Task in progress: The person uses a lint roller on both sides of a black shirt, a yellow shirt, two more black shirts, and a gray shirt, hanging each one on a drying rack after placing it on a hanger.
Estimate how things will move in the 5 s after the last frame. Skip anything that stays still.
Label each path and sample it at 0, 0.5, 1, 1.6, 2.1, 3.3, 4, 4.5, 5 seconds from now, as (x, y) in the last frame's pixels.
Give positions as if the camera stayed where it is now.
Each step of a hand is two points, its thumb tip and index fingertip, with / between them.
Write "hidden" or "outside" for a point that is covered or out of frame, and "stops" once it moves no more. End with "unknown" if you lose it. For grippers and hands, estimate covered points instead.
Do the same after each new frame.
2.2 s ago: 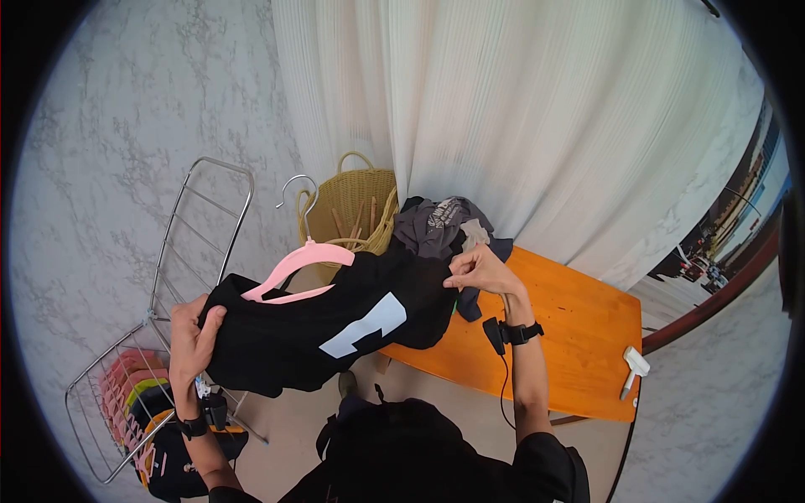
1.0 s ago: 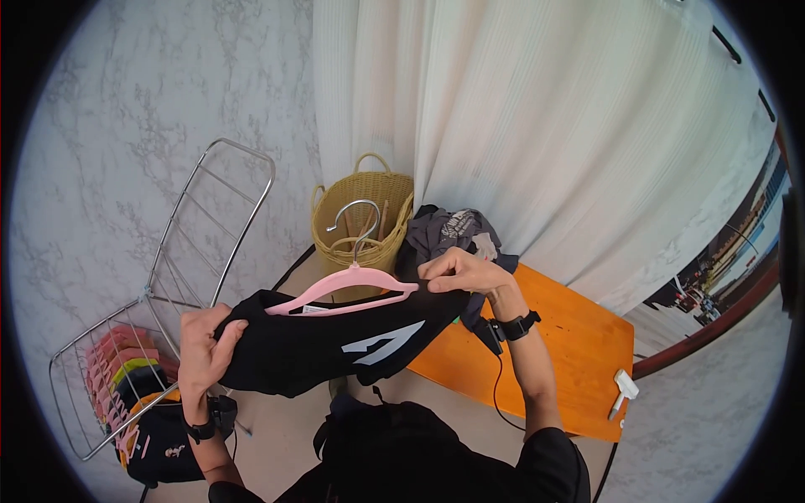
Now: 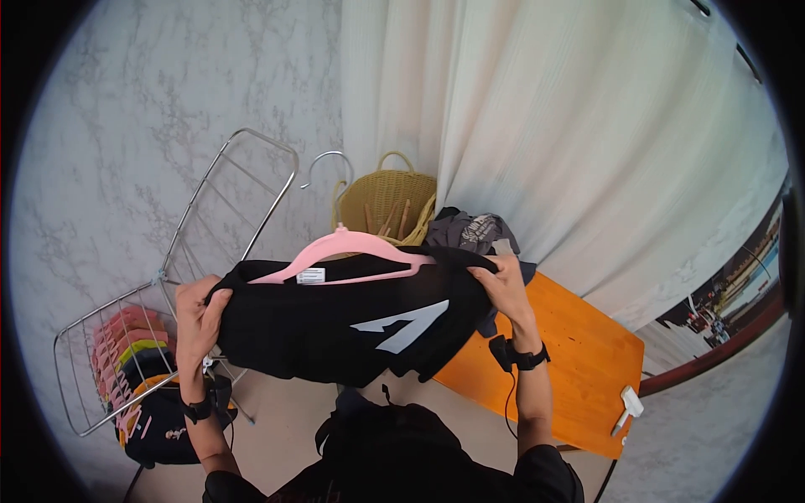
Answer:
black shirt with white number 7: (346, 322) (387, 323) (388, 332) (384, 320) (396, 324) (393, 345) (419, 346) (421, 349) (425, 342)
pink hanger: (342, 243) (398, 250) (411, 263) (399, 241) (404, 247) (407, 278) (405, 286) (412, 288) (429, 275)
left hand: (231, 290)/(219, 300) (201, 298)/(182, 312) (230, 308)/(233, 329) (286, 334)/(265, 318) (296, 318)/(288, 325) (255, 308)/(248, 312) (330, 323)/(326, 321) (320, 312)/(323, 315) (315, 315)/(313, 283)
right hand: (469, 267)/(469, 272) (510, 263)/(525, 276) (505, 269)/(516, 278) (503, 269)/(507, 273) (512, 279)/(517, 281) (516, 292)/(527, 298) (514, 296)/(528, 302) (515, 304)/(528, 308) (526, 301)/(535, 308)

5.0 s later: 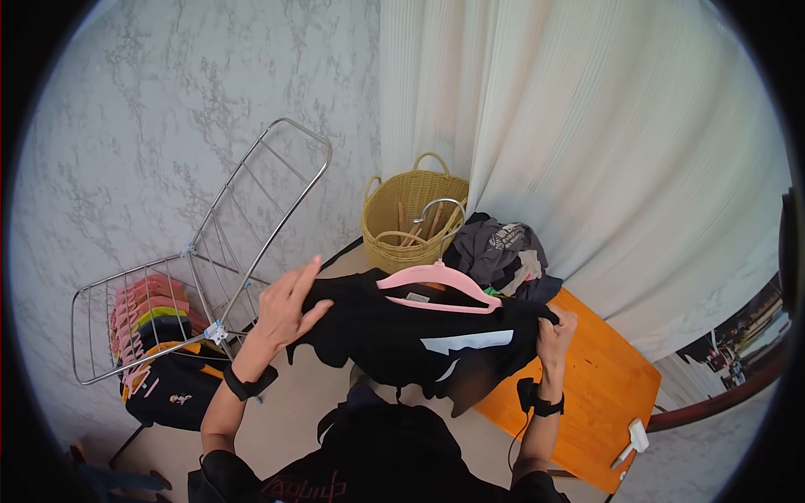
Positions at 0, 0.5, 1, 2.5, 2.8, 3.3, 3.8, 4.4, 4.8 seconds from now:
black shirt with white number 7: (425, 340) (414, 338) (423, 353) (383, 333) (375, 318) (362, 313) (350, 320) (324, 299) (295, 276)
pink hanger: (438, 273) (446, 276) (416, 298) (357, 284) (343, 271) (342, 272) (348, 284) (321, 275) (304, 255)
left hand: (321, 298)/(322, 267) (276, 282)/(281, 277) (334, 303)/(324, 313) (317, 304)/(296, 305) (299, 288)/(284, 290) (299, 289)/(282, 290) (280, 316)/(264, 316) (287, 310)/(278, 315) (268, 296)/(264, 294)
right hand: (537, 313)/(545, 322) (544, 312)/(551, 324) (530, 316)/(542, 326) (479, 303)/(474, 290) (471, 298)/(477, 278) (456, 290)/(468, 251) (399, 288)/(423, 281) (349, 264)/(351, 261) (327, 243)/(328, 239)

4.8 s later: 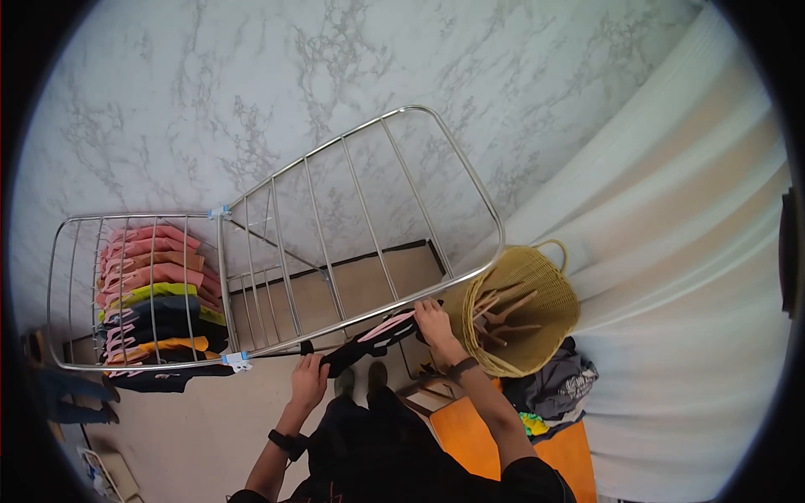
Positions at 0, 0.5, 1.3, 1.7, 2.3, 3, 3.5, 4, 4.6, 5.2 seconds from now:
black shirt with white number 7: (367, 347) (383, 262) (365, 210) (373, 212) (373, 218) (365, 210) (353, 220) (348, 220) (347, 220) (334, 219)
pink hanger: (387, 324) (423, 219) (393, 156) (385, 164) (384, 166) (397, 158) (356, 167) (355, 168) (348, 171) (345, 171)
left hand: (327, 365)/(322, 360) (311, 396)/(305, 391) (308, 424)/(308, 426) (314, 429)/(315, 431) (318, 431)/(318, 432) (317, 438)/(317, 439) (321, 443)/(322, 446) stops
right hand: (417, 312)/(420, 309) (446, 220)/(448, 219) (425, 160)/(428, 159) (416, 168)/(420, 168) (417, 174)/(420, 175) (418, 173)/(423, 174) (388, 174)/(390, 172) (386, 175)/(390, 174) (379, 177)/(382, 173) (378, 183)/(383, 168)

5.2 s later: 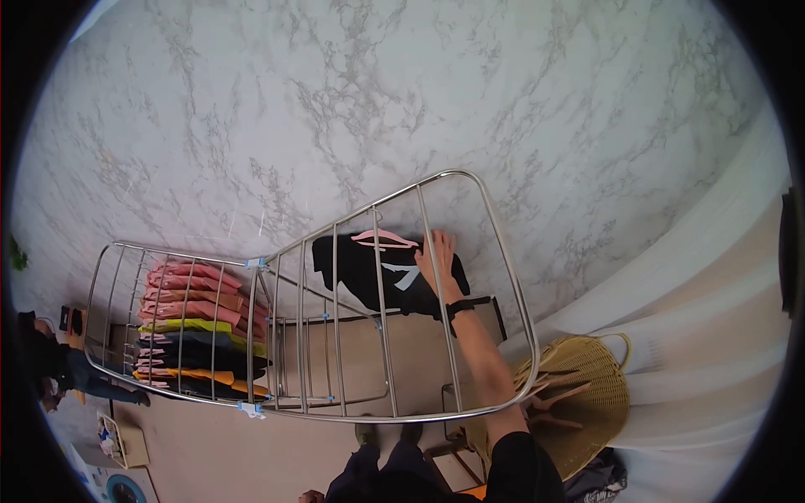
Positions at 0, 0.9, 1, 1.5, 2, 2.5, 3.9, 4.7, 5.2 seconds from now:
left hand: (318, 492)/(323, 493) (324, 449)/(323, 450) (330, 455)/(329, 456) outside (578, 502)/(582, 490) unknown
right hand: (419, 251)/(426, 235) outside outside outside outside outside unknown

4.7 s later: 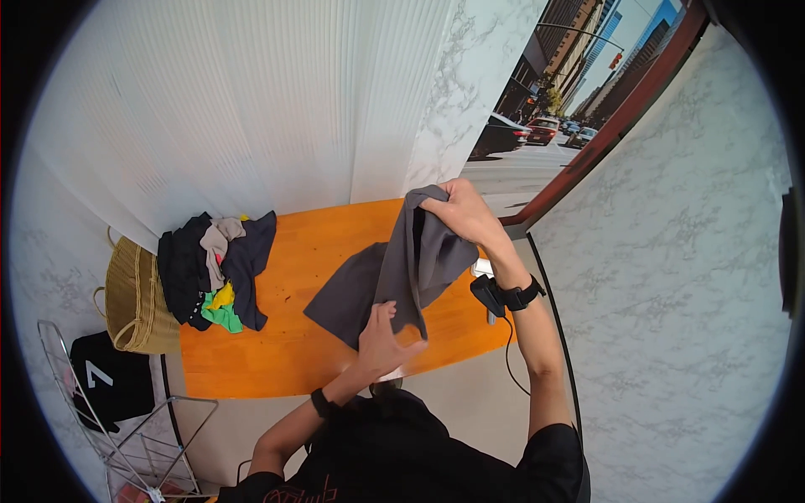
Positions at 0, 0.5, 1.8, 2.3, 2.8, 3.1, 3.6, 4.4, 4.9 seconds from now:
gray Mountain Explorer shirt: (402, 267) (416, 262) (368, 244) (370, 245) (401, 229) (411, 266) (341, 261) (364, 263) (418, 185)
left hand: (416, 340)/(394, 303) (424, 240)/(401, 216) (372, 161)/(367, 147) (261, 132)/(263, 134) (235, 214)/(235, 201) (342, 202)/(325, 143) (325, 147)/(305, 173) (285, 158)/(280, 179) (287, 56)/(298, 63)
right hand: (421, 204)/(429, 214) (429, 212)/(437, 204) (422, 253)/(404, 235) (476, 214)/(465, 214) (449, 117)/(457, 122) (378, 172)/(399, 162) (393, 274)/(393, 262) (478, 227)/(478, 216) (506, 223)/(512, 171)

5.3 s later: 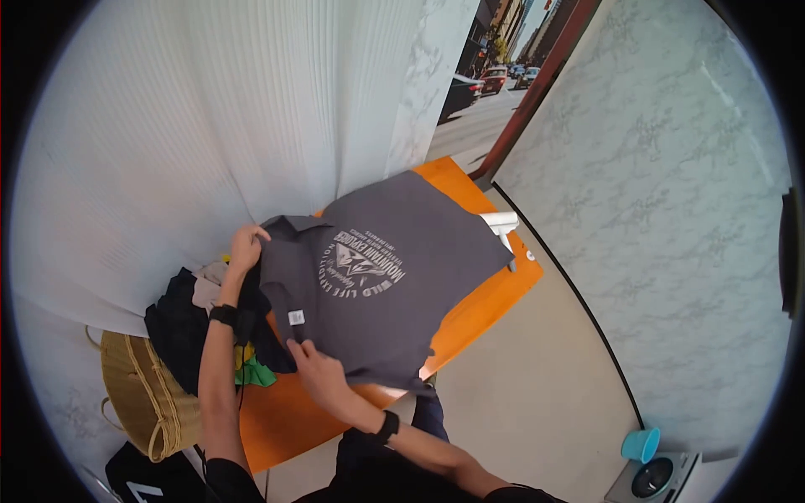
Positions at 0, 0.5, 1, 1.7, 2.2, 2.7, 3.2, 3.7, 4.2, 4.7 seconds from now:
gray Mountain Explorer shirt: (384, 277) (375, 287) (393, 284) (396, 287) (387, 284) (382, 288) (384, 287) (389, 294) stops
white lint roller: (501, 226) (501, 226) (501, 226) (490, 226) (493, 228) (463, 257) (476, 261) (483, 264) (416, 266) (304, 269)
left hand: (252, 243)/(264, 240) (339, 325)/(319, 302) (377, 342)/(356, 317) (330, 274)/(320, 265) (294, 246)/(270, 232) (302, 243)/(292, 233) (308, 269)/(288, 253) (320, 317)/(291, 310) (308, 339)/(280, 335) (313, 339)/(287, 326)
right hand: (304, 367)/(294, 343) (410, 313)/(426, 289) (461, 319)/(473, 296) (495, 251)/(506, 247) (500, 249)/(507, 253) (472, 284)/(481, 289) (483, 288)/(493, 294) (489, 290)/(496, 294) (435, 294)/(441, 287) (330, 285)/(338, 280)

